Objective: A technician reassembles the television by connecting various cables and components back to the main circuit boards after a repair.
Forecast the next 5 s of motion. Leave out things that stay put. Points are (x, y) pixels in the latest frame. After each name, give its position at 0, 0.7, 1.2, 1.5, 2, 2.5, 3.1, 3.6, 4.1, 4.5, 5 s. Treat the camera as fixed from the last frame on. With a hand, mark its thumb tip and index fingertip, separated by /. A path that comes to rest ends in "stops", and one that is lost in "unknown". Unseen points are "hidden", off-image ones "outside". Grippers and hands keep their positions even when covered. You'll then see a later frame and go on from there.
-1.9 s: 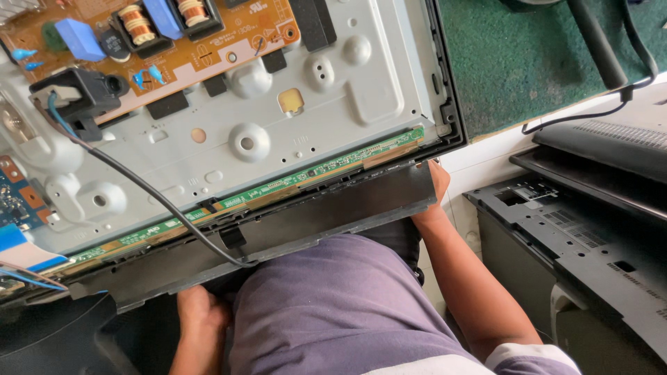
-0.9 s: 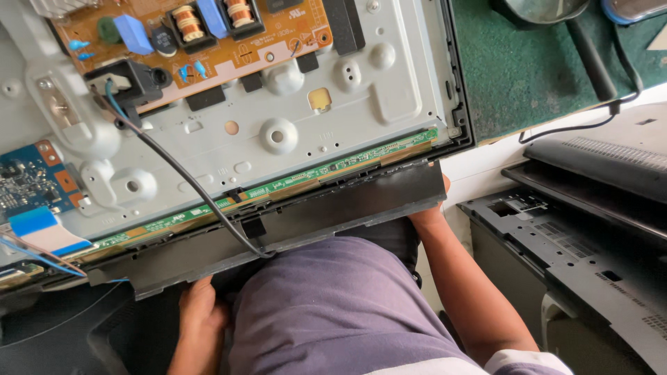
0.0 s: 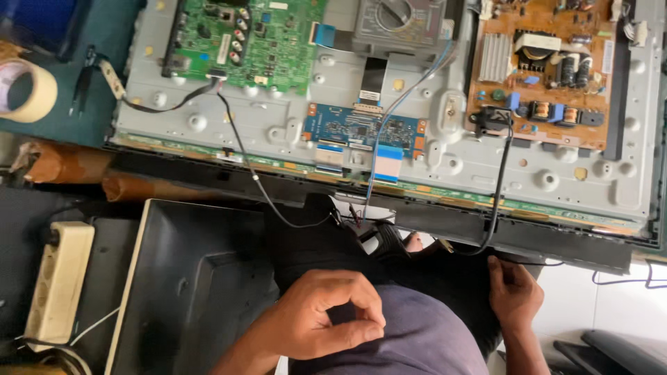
left hand: (385, 330)/(380, 328) (357, 182)/(355, 154) (363, 177)/(361, 142) (339, 155)/(335, 135) (357, 170)/(354, 155) (369, 173)/(362, 159) (368, 180)/(361, 176) (372, 171)/(363, 164) (375, 165)/(362, 167) stops
right hand: (496, 267)/(497, 272) (458, 346)/(452, 329) (391, 176)/(391, 151) (379, 174)/(384, 138) (382, 180)/(380, 153) (395, 183)/(392, 152) (384, 149)/(389, 134) (399, 189)/(399, 176) (390, 173)/(388, 159) stops

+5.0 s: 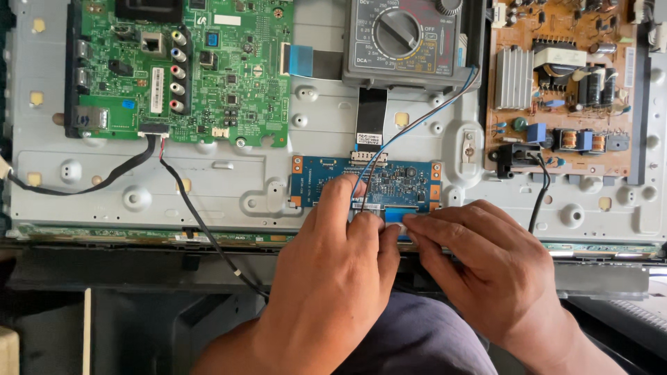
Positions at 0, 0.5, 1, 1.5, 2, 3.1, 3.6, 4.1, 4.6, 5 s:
white ribbon cable with blue ends: (399, 221) (399, 221) (400, 220) (400, 220) (400, 219) (401, 220) (401, 225) (418, 261) (420, 274) (420, 274)
blue and brown test leads: (394, 140) (394, 140) (394, 140) (394, 140) (394, 140) (394, 140) (394, 140) (394, 140) (467, 182) (453, 144)
left hand: (393, 236)/(373, 237) (392, 235)/(372, 237) (391, 232)/(371, 234) (390, 231)/(368, 239) (389, 224)/(374, 219) (394, 223)/(376, 222) (389, 222)/(373, 227) (416, 283)/(404, 257) (314, 282)/(311, 246) (322, 243)/(301, 212)
right hand: (417, 242)/(411, 230) (414, 242)/(410, 228) (413, 241)/(410, 227) (419, 233)/(427, 229) (416, 230)/(426, 229) (409, 229)/(411, 209) (414, 226)/(415, 228) (432, 301)/(429, 253) (461, 276)/(477, 291) (473, 275)/(463, 263)

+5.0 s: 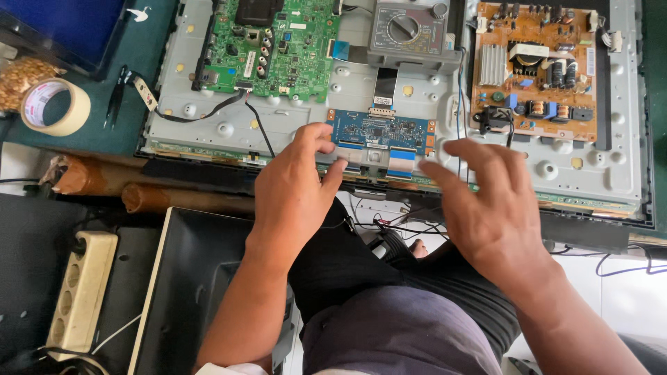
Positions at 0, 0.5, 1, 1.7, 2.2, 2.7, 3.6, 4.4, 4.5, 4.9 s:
white flat ribbon cable: (349, 158) (343, 153) (340, 146) (341, 144) (340, 145) (341, 144) (341, 144) (348, 148) stops
left hand: (341, 169)/(329, 139) (347, 168)/(330, 155) (341, 164)/(339, 160) (340, 163)/(339, 154) (337, 170)/(342, 154) (338, 168)/(343, 154) (341, 161)/(339, 152) (345, 163)/(341, 153) (344, 166)/(344, 154) (343, 167)/(348, 152)
right hand: (445, 182)/(434, 164) (371, 175)/(367, 168) (353, 171)/(351, 155) (352, 171)/(354, 150) (351, 166)/(351, 150) (350, 164)/(350, 148) (353, 163)/(352, 149) (359, 166)/(364, 156) stops

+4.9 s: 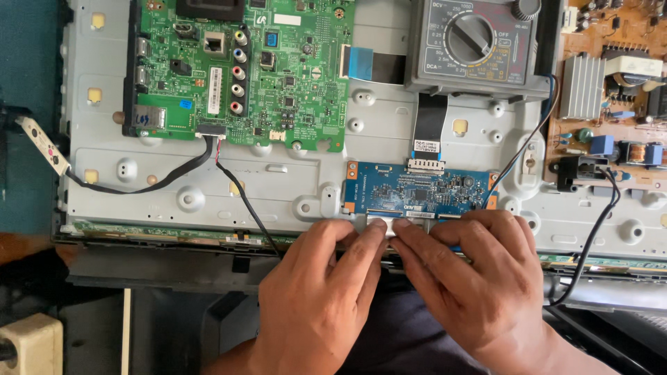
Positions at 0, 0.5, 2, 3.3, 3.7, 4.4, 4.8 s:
white flat ribbon cable: (384, 225) (385, 225) (404, 250) (400, 242) stops
left hand: (375, 247)/(383, 230) (378, 248)/(384, 226) (398, 254)/(391, 254) (380, 239)/(403, 236) (405, 270)/(402, 237) (417, 271)/(413, 236) (413, 260)/(406, 231)
right hand: (400, 246)/(404, 228) (395, 248)/(400, 225) (501, 334)/(502, 329) (495, 303)/(495, 297) (496, 300)/(497, 293) (496, 299)/(495, 293) (497, 308)/(497, 301)

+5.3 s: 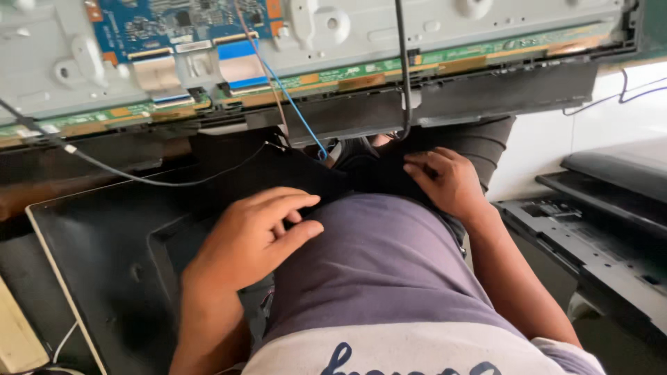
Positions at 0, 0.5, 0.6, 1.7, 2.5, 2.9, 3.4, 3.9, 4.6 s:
blue and brown test leads: (265, 71) (265, 71) (265, 71) (265, 71) (265, 71) (265, 71) (265, 71) (219, 1) (570, 249)
left hand: (314, 229)/(314, 205) (324, 161)/(316, 151) (312, 166)/(309, 160) (320, 188)/(318, 160) unknown
right hand: (409, 171)/(409, 162) (377, 144)/(392, 154) (389, 144)/(397, 156) (427, 180)/(425, 168) outside outside outside (635, 186)/(646, 188) outside

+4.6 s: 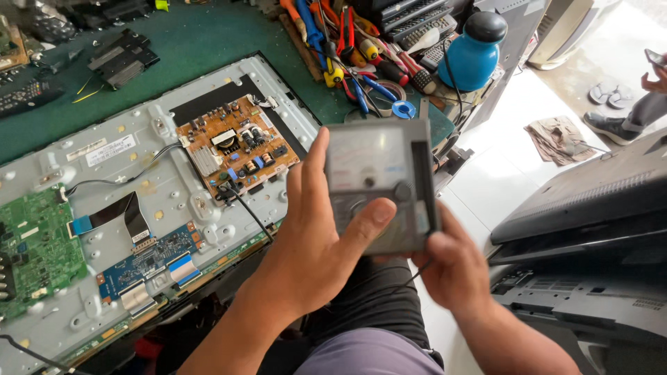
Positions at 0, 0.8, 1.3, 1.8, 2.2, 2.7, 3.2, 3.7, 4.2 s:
gray analog multimeter: (379, 187) (384, 43) (383, 73) (401, 95) hidden hidden hidden (386, 84) (386, 84)
blue and brown test leads: (412, 277) (414, 153) (426, 173) (425, 191) stops
black and gray power cord: (255, 219) (255, 219) (255, 219) (255, 219) (255, 219) (265, 279) (247, 320) (217, 313) (236, 292)
left hand: (383, 211)/(322, 138) (333, 348)/(333, 322) (295, 355)/(290, 331) (272, 346)/(272, 324) (289, 331)/(288, 314) (295, 287)/(298, 280) (291, 339)/(305, 335) (288, 347)/(293, 349) (308, 341)/(322, 338)
right hand: (432, 244)/(405, 206) (424, 48)/(419, 47) (417, 60)/(426, 67) (456, 85)/(451, 87) (421, 196)/(417, 212) (330, 296)/(328, 280) (322, 304)/(319, 296) (326, 316)/(316, 312) (345, 271)/(322, 278)

